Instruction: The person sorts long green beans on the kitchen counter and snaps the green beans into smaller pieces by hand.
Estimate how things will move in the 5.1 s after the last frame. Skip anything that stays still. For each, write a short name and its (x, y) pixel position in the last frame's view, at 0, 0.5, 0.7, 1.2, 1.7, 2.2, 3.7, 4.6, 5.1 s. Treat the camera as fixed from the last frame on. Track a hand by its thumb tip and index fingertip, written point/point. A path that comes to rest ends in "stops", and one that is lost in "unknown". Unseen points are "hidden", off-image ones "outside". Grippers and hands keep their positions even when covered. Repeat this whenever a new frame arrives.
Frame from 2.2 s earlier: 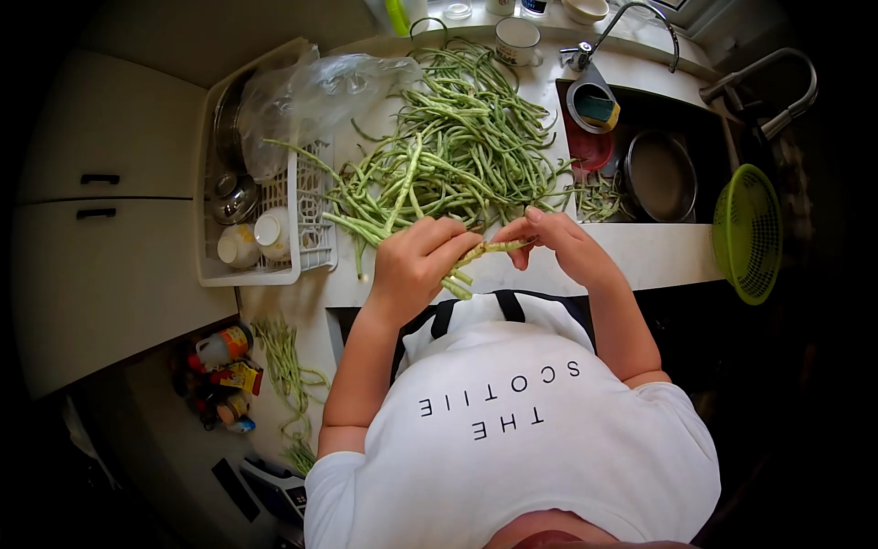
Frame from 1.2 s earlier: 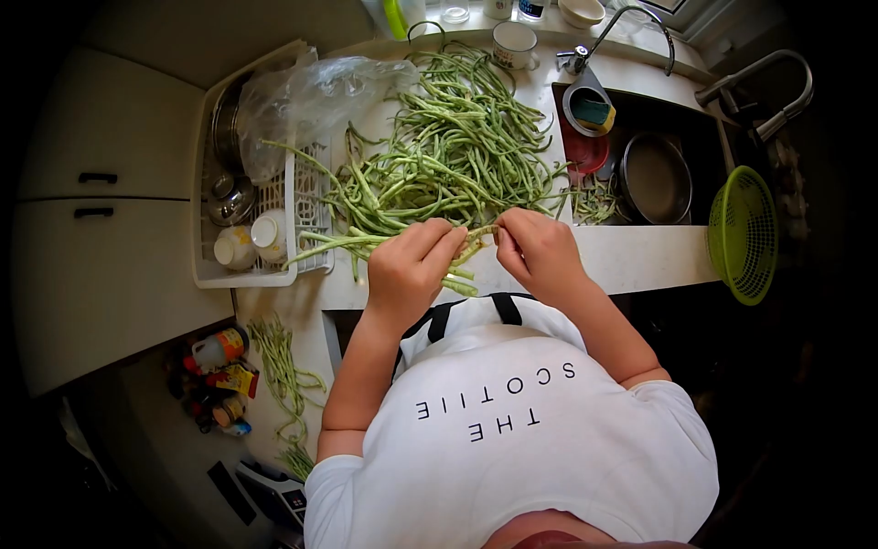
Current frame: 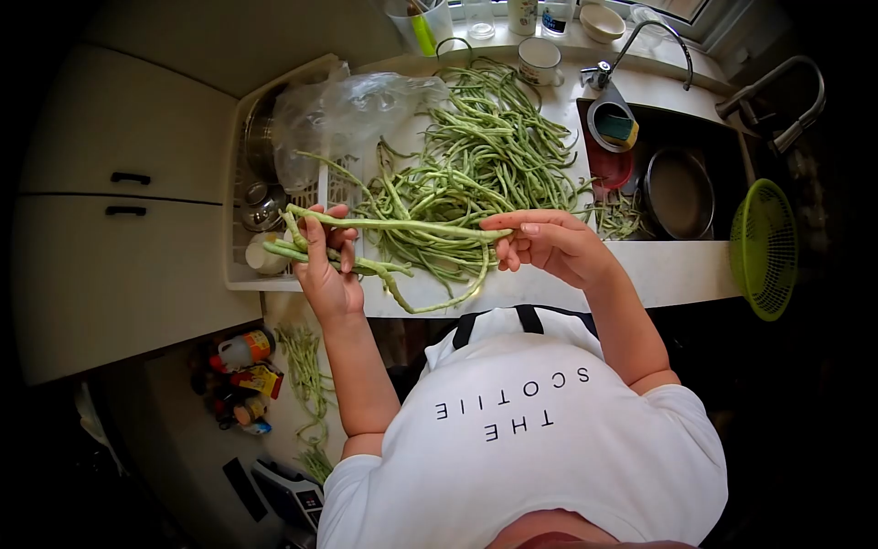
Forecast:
bunch of long green beans: (350, 250) (352, 254) (368, 259) (290, 277) (237, 320) (278, 320) (312, 282) (335, 273) (332, 275)
curved pale long bean: hidden hidden hidden hidden hidden (440, 202) (299, 255) (372, 258) (388, 239)
left hand: (303, 222)/(316, 210) (321, 227)/(331, 224) (363, 245)/(352, 243) (229, 282)/(246, 265) (167, 338)/(169, 318) (253, 287)/(261, 277) (252, 257)/(263, 247) (281, 230)/(300, 223) (262, 244)/(275, 234)
right hand: (527, 228)/(487, 225) (508, 234)/(493, 240) (510, 216)/(509, 231) (642, 171)/(642, 180) (508, 237)/(500, 229) (463, 222)/(461, 220) (529, 174)/(509, 178) (460, 231)/(437, 228) (484, 226)/(461, 197)

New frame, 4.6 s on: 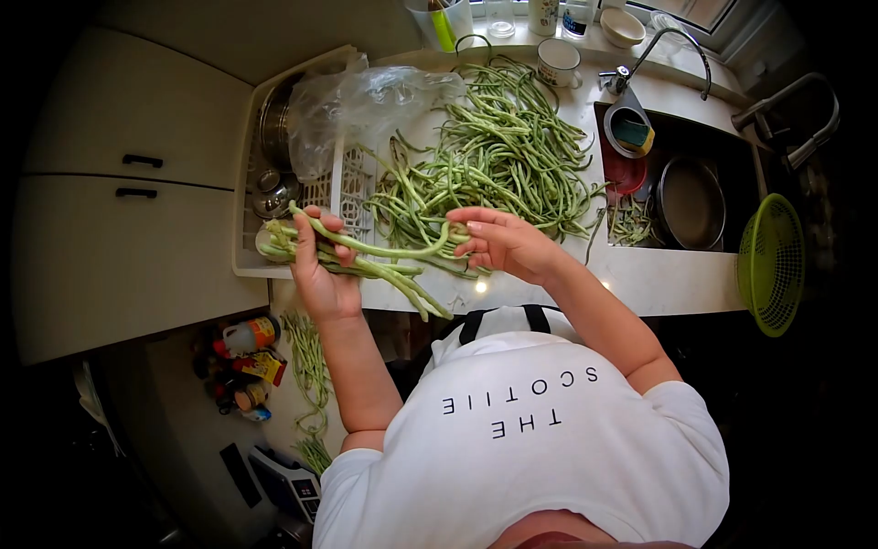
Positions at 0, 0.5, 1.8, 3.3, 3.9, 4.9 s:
bunch of long green beans: (346, 264) (343, 265) (413, 249) (283, 372) (234, 399) hidden
curved pale long bean: (384, 251) (401, 233) hidden hidden hidden hidden
left hand: (294, 219)/(313, 212) (273, 232)/(287, 222) (439, 226)/(457, 223) (222, 383)/(231, 386) (241, 393)/(237, 388) (304, 332)/(274, 325)
right hand: (473, 228)/(450, 224) (498, 225)/(476, 194) (532, 214)/(525, 198) (404, 297)/(388, 287) (395, 302)/(396, 302) (482, 283)/(474, 274)

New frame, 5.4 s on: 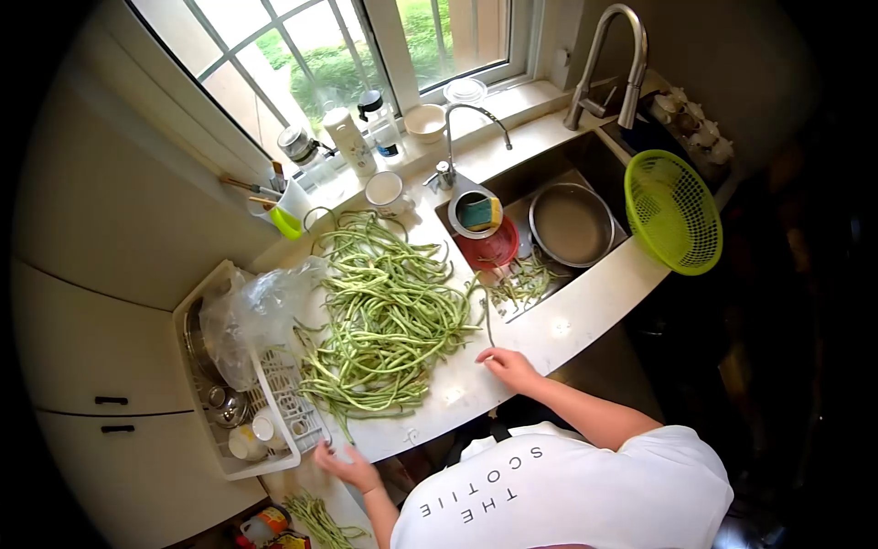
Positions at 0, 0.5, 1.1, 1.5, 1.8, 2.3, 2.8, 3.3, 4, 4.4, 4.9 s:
large pile of long green beans: (384, 313) (384, 313) (384, 313) (384, 313) (380, 324) (372, 326) (371, 336) (379, 331) stops
left hand: (344, 448)/(322, 439) (368, 390)/(338, 374) (360, 387)/(345, 374) (372, 400)/(348, 379) (377, 397)/(354, 377) (379, 397)/(357, 378) (370, 408)/(352, 392) (358, 395)/(356, 401) (396, 402)/(393, 396) (383, 404)/(379, 401) (376, 373)/(373, 361)
right hand: (489, 363)/(480, 362) (456, 330)/(451, 314) (401, 319)/(394, 283) (384, 274)/(395, 235) (366, 301)/(381, 290) (360, 300)/(355, 262) (415, 359)/(377, 346) (424, 389)/(412, 379) (506, 260)/(506, 258) (506, 281)/(507, 278) (517, 264)/(505, 265)

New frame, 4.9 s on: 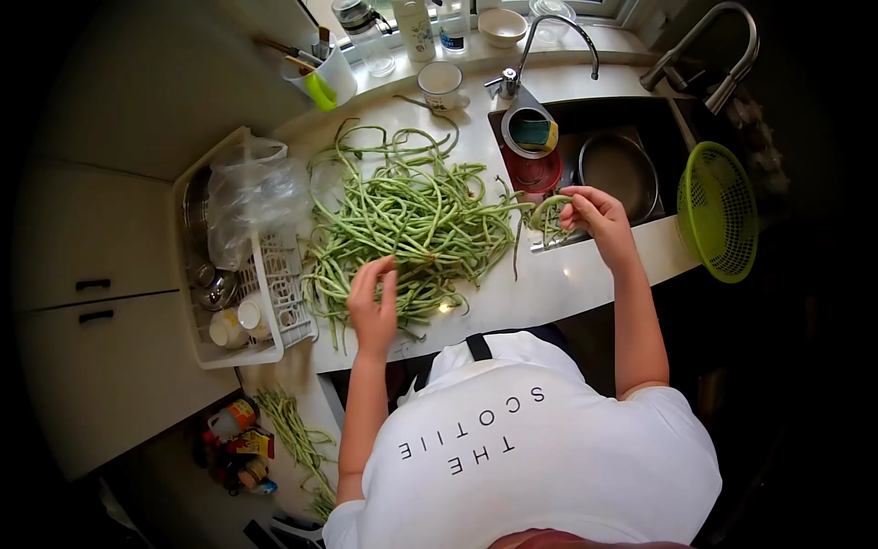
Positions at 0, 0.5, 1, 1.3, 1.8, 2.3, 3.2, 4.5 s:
short thick green bean: (546, 206) (410, 314) (387, 312) (386, 321) (406, 335) (403, 333) (379, 310) (375, 315)
left hand: (392, 273)/(391, 259) (401, 301)/(433, 309) (378, 328)/(401, 315) (384, 331)/(379, 316) (406, 346)/(402, 350) (405, 343)/(406, 340) (375, 312)/(371, 296) (349, 303)/(350, 287)
right hand: (576, 196)/(562, 193) (437, 285)/(421, 282) (413, 303)/(396, 294) (411, 326)/(397, 315) (418, 344)/(421, 338) (408, 328)/(413, 342) (396, 321)/(399, 309) (407, 304)/(407, 292)

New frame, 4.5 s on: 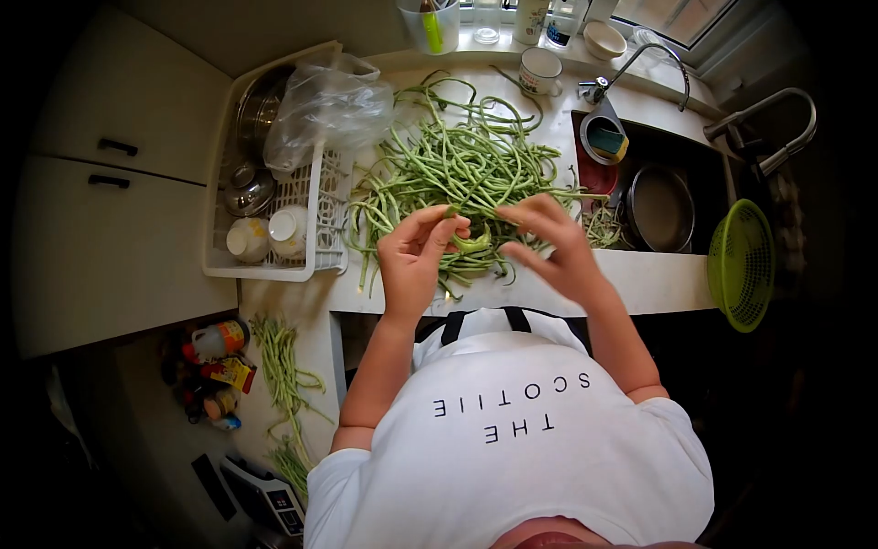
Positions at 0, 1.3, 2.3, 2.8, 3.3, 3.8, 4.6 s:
short thick green bean: (469, 242) (485, 259) (428, 240) (326, 311) (262, 365) hidden hidden
left hand: (447, 221)/(449, 207) (471, 254)/(476, 242) (450, 240)/(470, 226) (333, 314)/(339, 305) (272, 364)/(265, 358) (287, 345)/(260, 343) (230, 330)/(231, 334)
right hand: (508, 239)/(511, 227) (493, 263)/(488, 250) (523, 230)/(515, 225) (611, 204)/(609, 207) (505, 222)/(515, 230) (492, 247)/(502, 251) (502, 259)/(509, 269)

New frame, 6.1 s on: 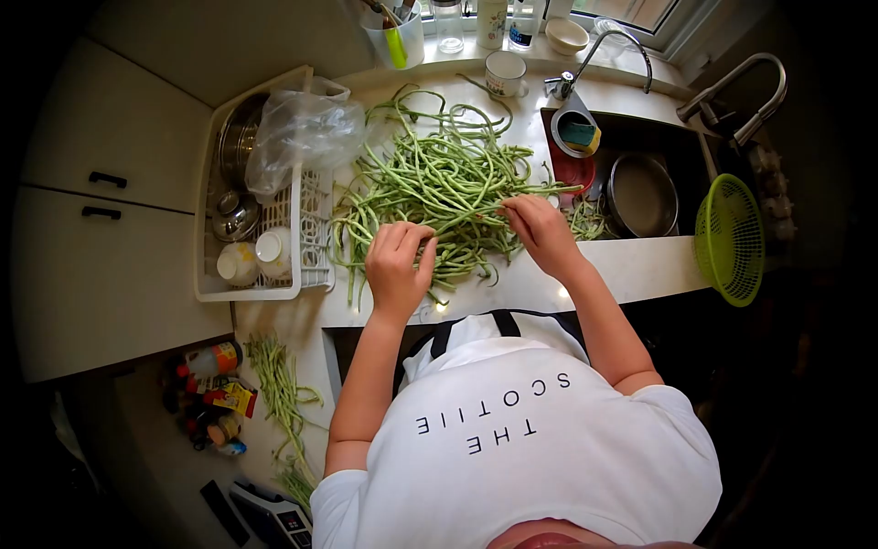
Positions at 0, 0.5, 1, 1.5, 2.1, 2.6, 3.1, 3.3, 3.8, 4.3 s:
thin long green bean: hidden (491, 230) (395, 224) (367, 263) (385, 267) (328, 273) (394, 282) (396, 271) (458, 266) (465, 275)
left hand: (433, 239)/(429, 233) (472, 246)/(477, 252) (351, 208)/(375, 208) (288, 249)/(301, 236) (301, 250)/(314, 238) (299, 244)/(309, 234) (390, 239)/(406, 236) (399, 241)/(418, 238) (469, 266)/(477, 251) (473, 275)/(481, 267)
right hand: (510, 215)/(507, 204) (510, 222)/(502, 229) (455, 259)/(439, 229) (469, 280)/(477, 297) (485, 277)/(484, 284) (583, 209)/(589, 196) (504, 254)/(502, 242) (500, 257)/(498, 247) (506, 252)/(503, 241) (509, 250)/(504, 239)

